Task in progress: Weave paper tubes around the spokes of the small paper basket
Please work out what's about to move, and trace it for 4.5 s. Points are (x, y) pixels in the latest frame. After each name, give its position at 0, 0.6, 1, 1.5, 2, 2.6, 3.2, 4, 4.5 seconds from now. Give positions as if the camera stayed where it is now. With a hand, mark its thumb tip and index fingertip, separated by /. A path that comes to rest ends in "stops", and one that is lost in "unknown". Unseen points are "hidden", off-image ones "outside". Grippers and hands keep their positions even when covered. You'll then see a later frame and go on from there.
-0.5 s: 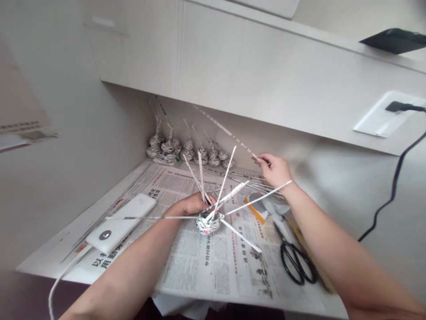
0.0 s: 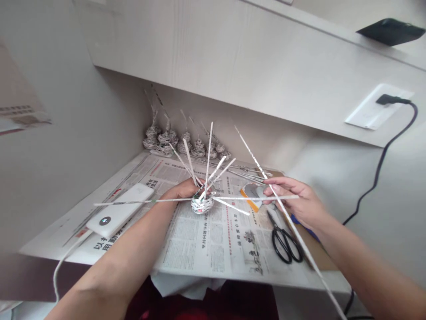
long rolled newspaper tube: (278, 198) (316, 185) (346, 190) (329, 199) (348, 218) (335, 209) (335, 209) (324, 218) (320, 216)
right hand: (273, 186)/(266, 181) (317, 190)/(316, 183) (341, 188)/(328, 188) (313, 198)/(307, 198) (369, 211)/(347, 212) (357, 204)/(337, 203) (353, 205)/(334, 204) (267, 209)/(263, 204) (241, 202)/(236, 200)

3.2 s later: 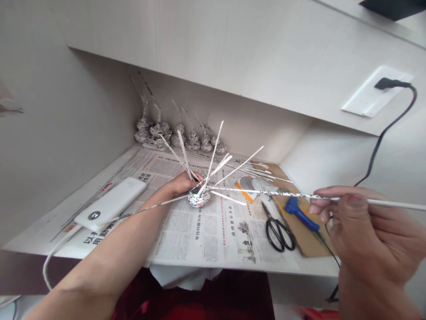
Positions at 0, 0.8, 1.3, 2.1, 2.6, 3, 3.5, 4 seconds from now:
long rolled newspaper tube: (326, 197) (315, 208) (312, 206) (311, 214) (312, 213) (312, 213) (315, 208) (290, 222)
right hand: (344, 193)/(325, 193) (259, 199)/(255, 194) (234, 193)/(229, 192) (228, 194)/(223, 191) (226, 193)/(222, 190) (225, 192)/(220, 190) (223, 192)/(221, 187) (215, 189)/(215, 187)

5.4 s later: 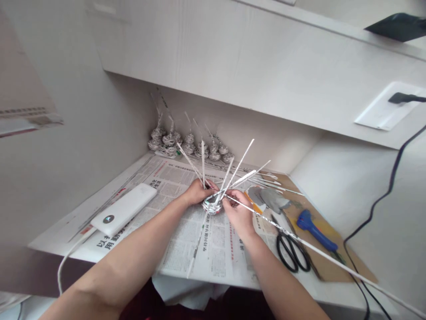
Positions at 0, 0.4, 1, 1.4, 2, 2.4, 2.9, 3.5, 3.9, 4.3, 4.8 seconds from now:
small woven paper basket with spokes: (212, 204) (213, 207) (213, 207) (213, 207) (213, 207) (213, 207) (214, 207) (213, 207) (211, 197) stops
long rolled newspaper tube: (306, 243) (308, 245) (307, 253) (310, 262) (305, 261) (306, 262) (306, 262) (311, 274) (324, 278) (330, 241) (315, 217)
left hand: (218, 192)/(218, 192) (220, 194)/(220, 194) (220, 195)/(220, 194) (220, 195)/(220, 194) (220, 195)/(220, 194) (220, 195)/(220, 195) (220, 195)/(220, 195) (221, 195)/(220, 195) (215, 186)/(213, 185) stops

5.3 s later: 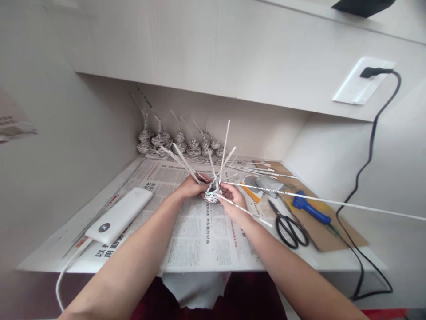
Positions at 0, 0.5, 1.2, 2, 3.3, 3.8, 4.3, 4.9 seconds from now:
long rolled newspaper tube: (313, 197) (311, 187) (309, 180) (308, 199) (286, 245) (287, 247) (284, 238) (280, 228)
left hand: (213, 188)/(213, 183) (207, 193)/(213, 182) (209, 190)/(212, 184) (209, 187)/(208, 185) (215, 191)/(217, 189) (211, 190)/(215, 189) (208, 188)/(213, 186) (207, 187)/(211, 184)
right hand: (217, 194)/(219, 185) (220, 191)/(220, 183) (219, 193)/(219, 184) (218, 194)/(217, 187) (226, 184)/(225, 188) (225, 184)/(226, 188) unknown

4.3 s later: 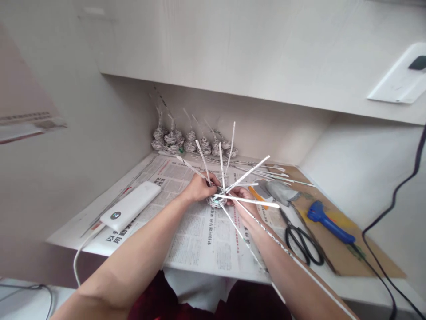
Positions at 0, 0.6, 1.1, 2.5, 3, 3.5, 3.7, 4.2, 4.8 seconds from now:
small woven paper basket with spokes: (217, 198) (216, 196) (215, 196) (218, 199) (218, 202) (220, 204) (220, 205) (223, 206) (221, 201)
long rolled newspaper tube: (293, 253) (290, 241) (305, 234) (316, 254) (294, 266) (298, 271) (302, 273) (298, 276) (296, 265)
left hand: (214, 189)/(219, 187) (213, 187)/(217, 185) (215, 187)/(218, 184) (216, 189)/(219, 187) (219, 192)/(223, 191) (224, 193)/(225, 192) (226, 194)/(224, 192) (227, 196)/(227, 194) (225, 189)/(224, 190)

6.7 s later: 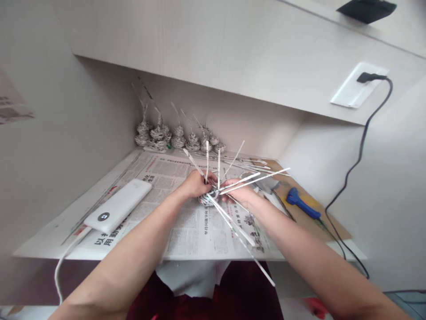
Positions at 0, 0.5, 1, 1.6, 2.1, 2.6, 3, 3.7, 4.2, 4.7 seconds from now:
long rolled newspaper tube: (243, 207) (267, 222) (298, 241) (298, 250) (302, 236) (297, 234) (303, 230) (303, 205) (304, 211) (306, 213)

